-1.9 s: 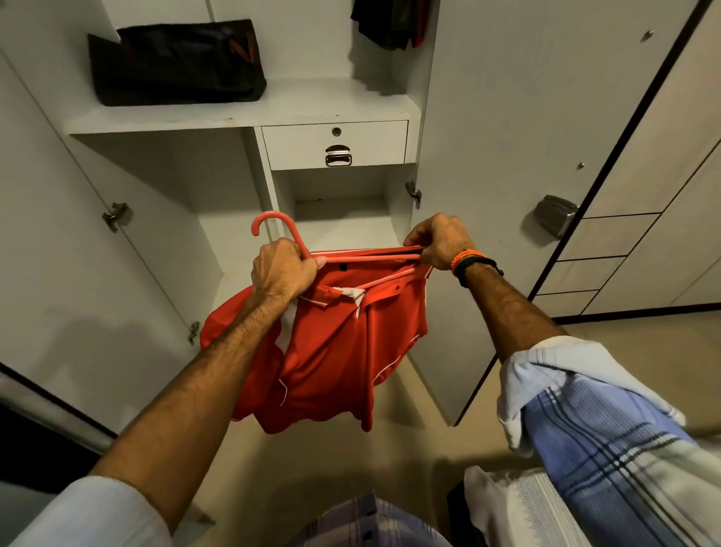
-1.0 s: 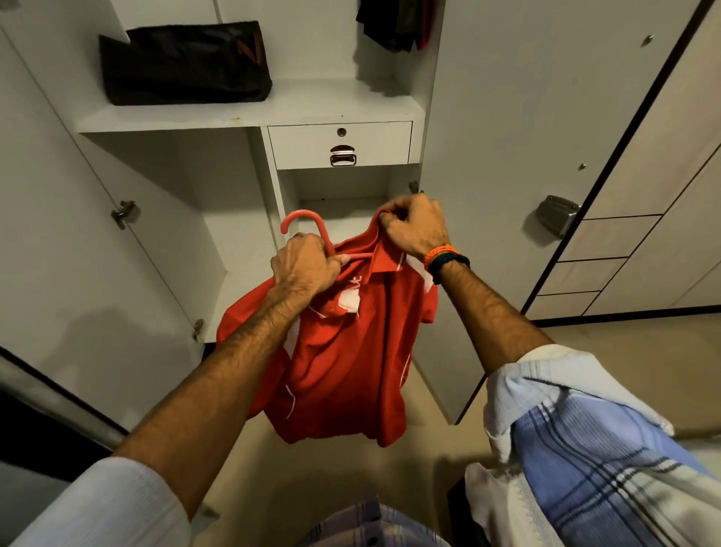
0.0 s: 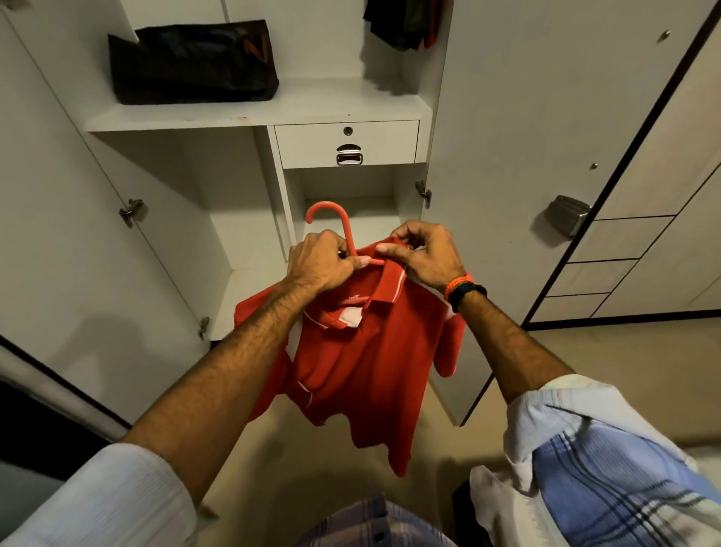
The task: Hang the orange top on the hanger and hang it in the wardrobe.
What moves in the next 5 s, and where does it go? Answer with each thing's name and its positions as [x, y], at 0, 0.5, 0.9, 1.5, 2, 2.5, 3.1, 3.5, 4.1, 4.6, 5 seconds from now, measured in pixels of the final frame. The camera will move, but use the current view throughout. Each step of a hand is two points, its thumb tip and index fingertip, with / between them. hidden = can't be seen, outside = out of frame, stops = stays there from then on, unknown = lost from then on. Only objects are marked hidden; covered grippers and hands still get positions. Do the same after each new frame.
orange polo shirt: [366, 352] [372, 345] [375, 338] [391, 354] [482, 433] [615, 529] [604, 544] [608, 534] [601, 543] stops
orange plastic hanger: [354, 255] [364, 249] [379, 243] [415, 261] [557, 353] [694, 469] [676, 512] [674, 506] stops
left hand: [372, 253]/[351, 257] [347, 269]/[335, 242] [355, 256]/[339, 242] [386, 255]/[374, 253] [528, 338]/[507, 326] [660, 446]/[629, 432] [628, 495]/[632, 478] [626, 502]/[630, 484] [625, 528]/[628, 524] [648, 529]/[657, 525] [648, 533]/[643, 520]
right hand: [376, 246]/[388, 246] [393, 251]/[404, 251] [411, 245]/[419, 247] [436, 262]/[465, 285] [587, 367]/[631, 418] outside [700, 533]/outside [676, 541]/outside [633, 546]/outside [662, 528]/[666, 535] outside

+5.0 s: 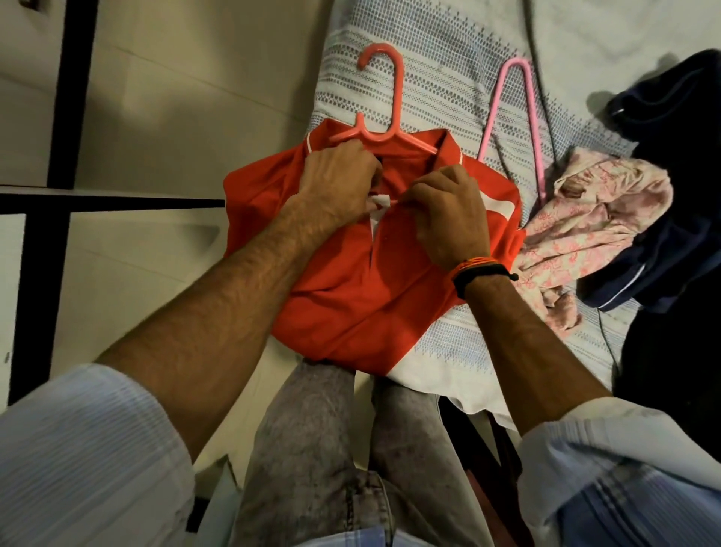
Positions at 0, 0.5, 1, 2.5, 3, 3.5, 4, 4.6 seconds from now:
orange polo shirt: [366, 268] [367, 266] [367, 267] [372, 268] [369, 275] [344, 315] outside hidden
orange plastic hanger: [383, 135] [383, 135] [383, 135] [382, 146] [378, 159] [309, 176] hidden hidden
left hand: [388, 196]/[377, 177] [389, 185]/[387, 186] [369, 208]/[376, 175] [374, 164]/[351, 145] [347, 170]/[325, 141] [265, 186]/[253, 174] unknown
right hand: [420, 208]/[408, 201] [390, 204]/[388, 202] [395, 210]/[386, 198] [407, 165]/[408, 154] [407, 168]/[412, 155] [344, 185]/[357, 172] unknown

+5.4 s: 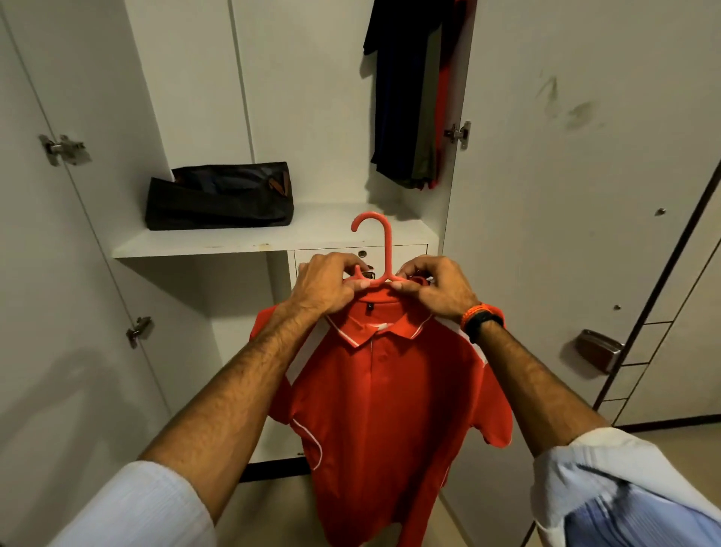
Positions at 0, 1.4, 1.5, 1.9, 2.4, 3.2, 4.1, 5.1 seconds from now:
orange polo shirt: [377, 406] [374, 413] [378, 415] [382, 416] [383, 422] [373, 422] [338, 409] [319, 393]
orange plastic hanger: [380, 280] [376, 297] [376, 299] [399, 290] [401, 301] [374, 305] [339, 293] [321, 248]
left hand: [372, 282]/[368, 266] [329, 290]/[325, 292] [329, 288]/[325, 293] [296, 308]/[289, 307] [278, 304]/[282, 307] [370, 309]/[361, 311] [329, 294]/[321, 301] [290, 249]/[283, 254]
right hand: [390, 285]/[399, 285] [388, 294]/[391, 295] [389, 297]/[389, 298] [410, 289]/[411, 290] [416, 304]/[416, 304] [386, 304]/[386, 304] [439, 318]/[426, 303] [347, 251]/[356, 250]

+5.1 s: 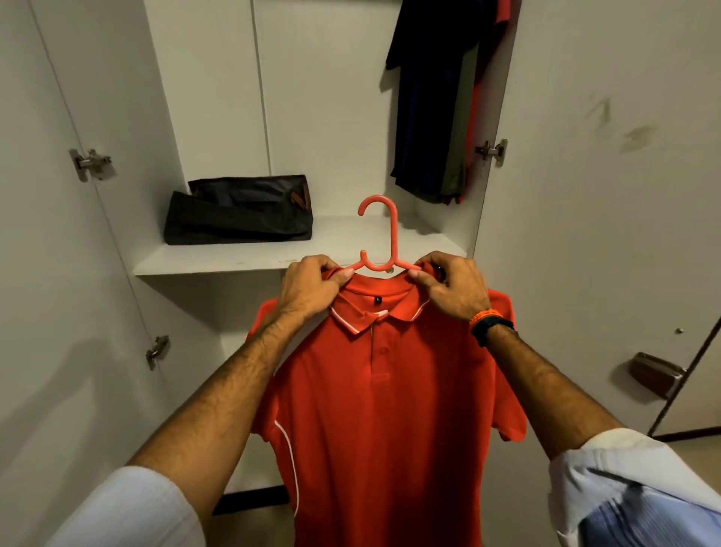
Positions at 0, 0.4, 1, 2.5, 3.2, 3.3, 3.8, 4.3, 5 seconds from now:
orange polo shirt: [385, 417] [381, 304] [383, 162] outside outside outside [437, 12] [418, 48] [418, 48]
orange plastic hanger: [381, 266] [377, 165] [371, 50] outside outside outside outside outside hidden
left hand: [351, 267]/[340, 271] [354, 203]/[350, 177] [362, 104]/[359, 70] outside outside outside outside outside [460, 158]/[463, 147]
right hand: [409, 269]/[416, 268] [402, 165]/[409, 164] [389, 46]/[394, 40] outside outside outside outside outside [464, 162]/[481, 148]

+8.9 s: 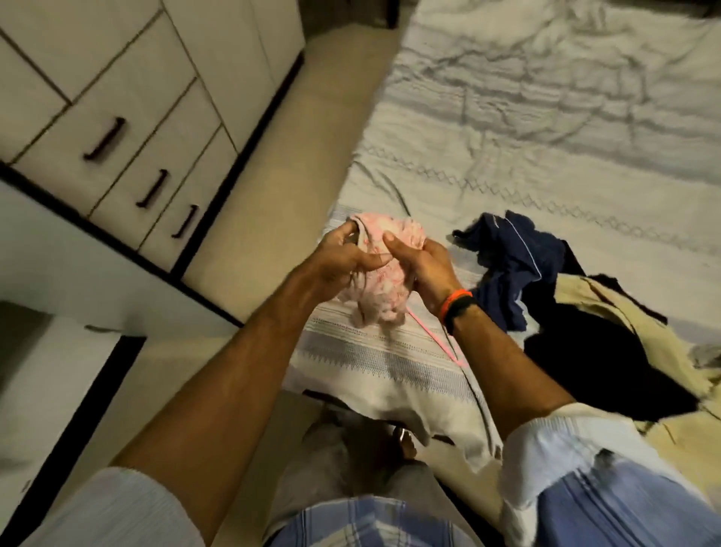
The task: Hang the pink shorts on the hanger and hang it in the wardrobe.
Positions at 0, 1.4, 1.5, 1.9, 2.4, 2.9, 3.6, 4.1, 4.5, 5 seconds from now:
pink patterned shorts: [381, 271] outside outside outside outside outside outside outside outside outside
left hand: [383, 267]/[386, 234] outside outside outside outside outside outside outside outside outside
right hand: [382, 239]/[383, 242] outside outside outside outside outside outside outside outside outside

